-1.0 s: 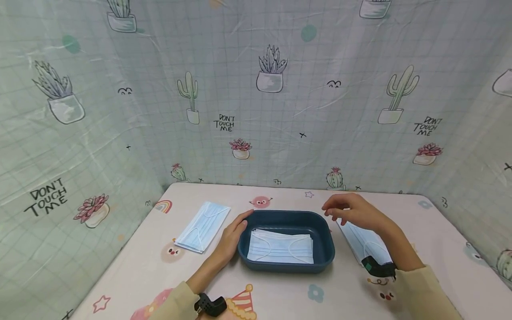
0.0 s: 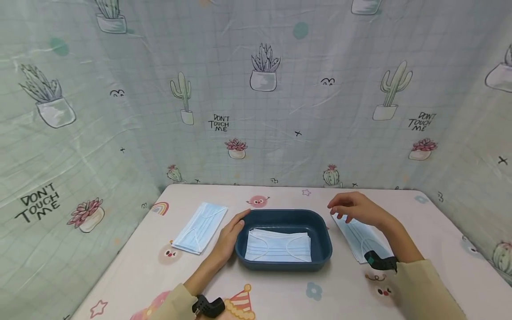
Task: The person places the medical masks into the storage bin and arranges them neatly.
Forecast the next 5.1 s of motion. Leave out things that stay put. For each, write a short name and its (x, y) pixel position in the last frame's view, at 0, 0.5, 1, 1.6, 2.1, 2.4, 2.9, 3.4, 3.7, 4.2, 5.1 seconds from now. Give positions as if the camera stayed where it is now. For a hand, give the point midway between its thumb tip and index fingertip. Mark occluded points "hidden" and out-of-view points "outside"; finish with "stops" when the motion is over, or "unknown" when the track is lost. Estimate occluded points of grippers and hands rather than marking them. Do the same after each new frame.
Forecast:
right hand: (329, 209) (330, 210) (331, 213) (333, 213) (332, 216) (333, 219) (330, 221) (331, 219) (333, 218) (330, 219) (335, 218)

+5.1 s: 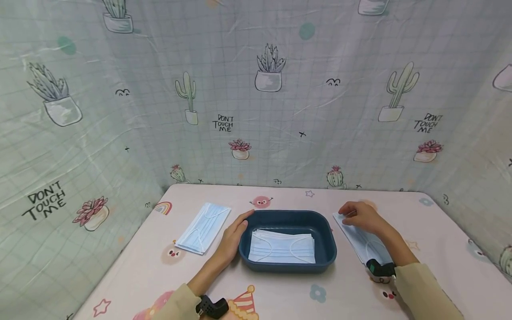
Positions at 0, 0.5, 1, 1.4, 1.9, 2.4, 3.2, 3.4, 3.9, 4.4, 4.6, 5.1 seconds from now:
light blue medical mask: (363, 240) (363, 240) (363, 240) (363, 240) (362, 238) (360, 237) (359, 238) (358, 237) (358, 237) (351, 233) stops
right hand: (339, 219) (337, 222) (337, 222) (347, 217) (359, 223) (361, 225) (360, 224) (359, 223) (358, 223) (350, 221) stops

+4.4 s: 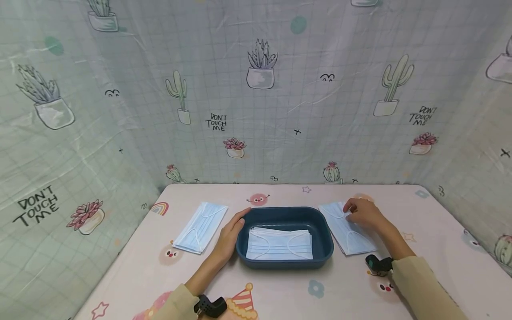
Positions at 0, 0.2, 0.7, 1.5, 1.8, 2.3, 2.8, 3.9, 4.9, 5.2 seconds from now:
light blue medical mask: (347, 228) (345, 228) (344, 228) (346, 230) (347, 226) (342, 218) (342, 227) (344, 233) stops
right hand: (346, 217) (343, 216) (343, 216) (343, 215) (342, 208) (338, 201) (335, 201) (325, 210) (323, 217) (322, 219)

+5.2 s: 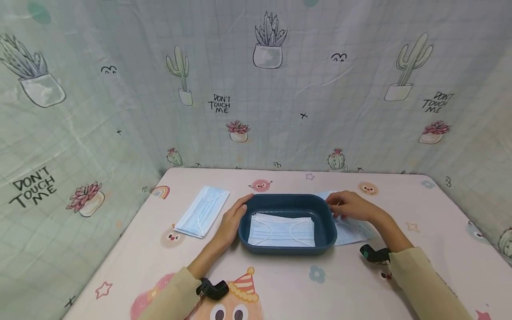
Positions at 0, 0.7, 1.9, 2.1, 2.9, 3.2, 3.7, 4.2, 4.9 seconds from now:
light blue medical mask: (347, 224) (347, 224) (347, 224) (347, 224) (347, 224) (347, 224) (345, 220) (347, 219) (355, 218)
right hand: (325, 208) (324, 210) (320, 213) (319, 210) (324, 201) (337, 200) (340, 209) (345, 212) (350, 207)

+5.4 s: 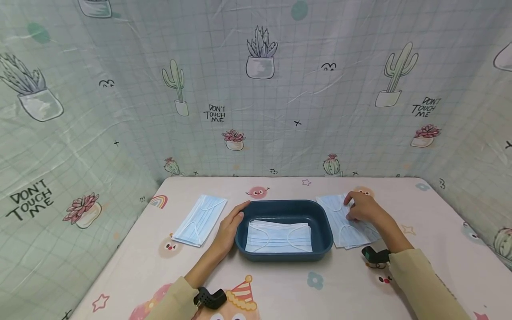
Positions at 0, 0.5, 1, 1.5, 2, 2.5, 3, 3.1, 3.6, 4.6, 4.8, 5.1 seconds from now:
light blue medical mask: (350, 220) (350, 221) (348, 216) (347, 204) (346, 185) (312, 190) (285, 216) (284, 224) (278, 236) stops
right hand: (346, 212) (348, 212) (350, 208) (351, 195) (349, 178) (314, 181) (282, 204) (280, 211) (275, 229) (295, 207) (310, 199) (334, 194)

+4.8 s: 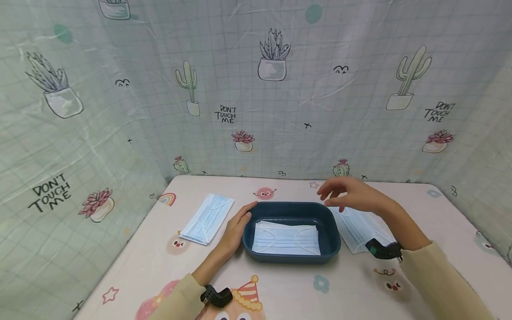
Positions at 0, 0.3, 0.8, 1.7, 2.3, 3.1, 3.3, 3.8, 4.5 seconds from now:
right hand: (320, 200) (344, 196) (357, 207) (356, 215) (362, 216) stops

